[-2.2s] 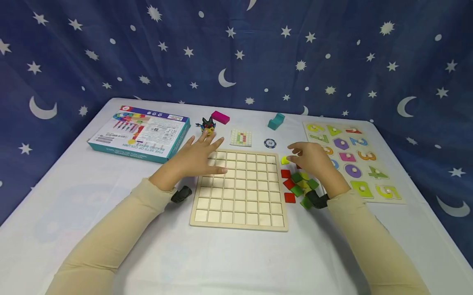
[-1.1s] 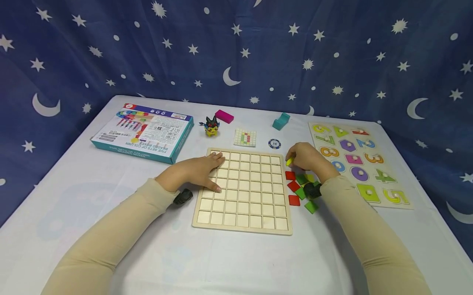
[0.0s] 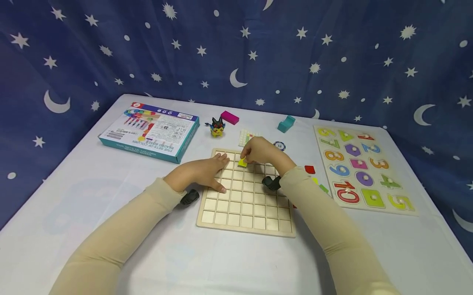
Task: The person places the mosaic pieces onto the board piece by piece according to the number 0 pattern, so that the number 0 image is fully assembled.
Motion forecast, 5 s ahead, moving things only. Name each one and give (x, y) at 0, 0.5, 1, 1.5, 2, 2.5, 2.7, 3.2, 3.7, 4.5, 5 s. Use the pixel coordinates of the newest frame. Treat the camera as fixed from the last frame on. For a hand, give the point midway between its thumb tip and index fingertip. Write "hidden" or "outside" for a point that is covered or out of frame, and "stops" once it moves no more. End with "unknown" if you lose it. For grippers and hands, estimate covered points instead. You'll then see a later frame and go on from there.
yellow mosaic piece: (314, 180) (314, 180) (314, 180) (314, 180) (314, 180) (314, 180) (314, 180) (314, 180) (315, 173) (280, 166) (267, 164)
right hand: (243, 160) (239, 165) (241, 162) (285, 163) (308, 170) (311, 172) (311, 173) (311, 182) (311, 175) (278, 165) (265, 162)

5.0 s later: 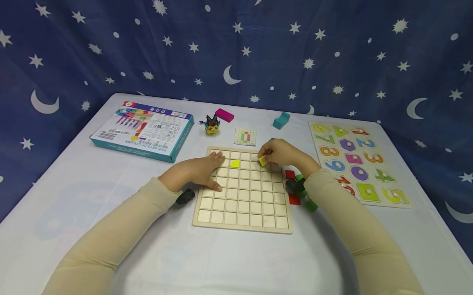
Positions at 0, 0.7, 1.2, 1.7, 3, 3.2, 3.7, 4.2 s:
red square tile: (308, 166) (308, 166) (308, 166) (308, 166) (308, 166) (306, 166) (301, 165) (289, 159)
right hand: (260, 160) (255, 161) (251, 163) (252, 161) (305, 167) (304, 167) (300, 163) (288, 156)

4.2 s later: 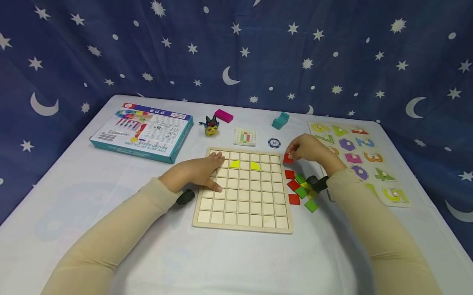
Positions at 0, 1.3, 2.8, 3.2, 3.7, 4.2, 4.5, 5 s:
red square tile: (288, 159) (245, 163) stops
red square tile: (290, 175) (290, 175) (290, 175) (290, 174) (291, 174) (279, 172) (269, 173) (256, 174)
right hand: (288, 156) (243, 160) (285, 170) (286, 174) (291, 170) (278, 168) (267, 170) (253, 171)

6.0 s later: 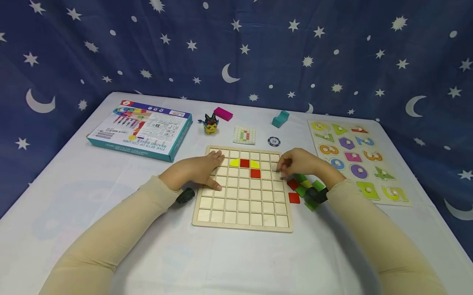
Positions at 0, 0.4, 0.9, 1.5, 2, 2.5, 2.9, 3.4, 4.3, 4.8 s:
red square tile: (293, 184) (293, 184) (293, 183) (295, 182) (283, 176) (265, 180) (257, 183) stops
right hand: (279, 173) (289, 182) (290, 185) (293, 182) (283, 173) (263, 176) (255, 178) (254, 181) (281, 186) (291, 196)

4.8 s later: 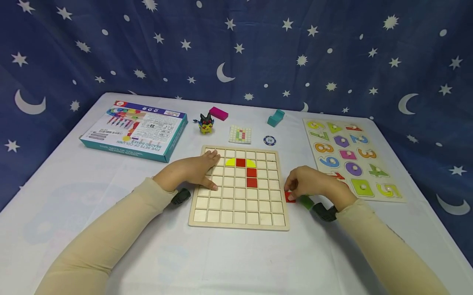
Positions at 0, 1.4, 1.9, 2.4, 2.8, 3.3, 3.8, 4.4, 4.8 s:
red square tile: (290, 197) (285, 190) (267, 189) (255, 193) stops
right hand: (287, 195) (285, 187) (264, 185) (254, 189) (251, 190) (257, 189) (287, 185) (306, 193) (305, 193)

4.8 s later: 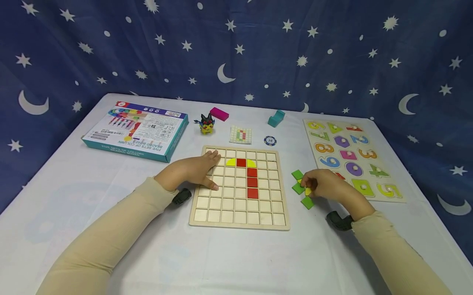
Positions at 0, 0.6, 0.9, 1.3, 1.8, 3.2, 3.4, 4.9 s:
yellow mosaic piece: (308, 192) (308, 191) (308, 191) (309, 185) (302, 185) (294, 170) hidden (259, 193)
right hand: (305, 193) (305, 192) (305, 193) (306, 188) (301, 186) (290, 172) (290, 170) (260, 193)

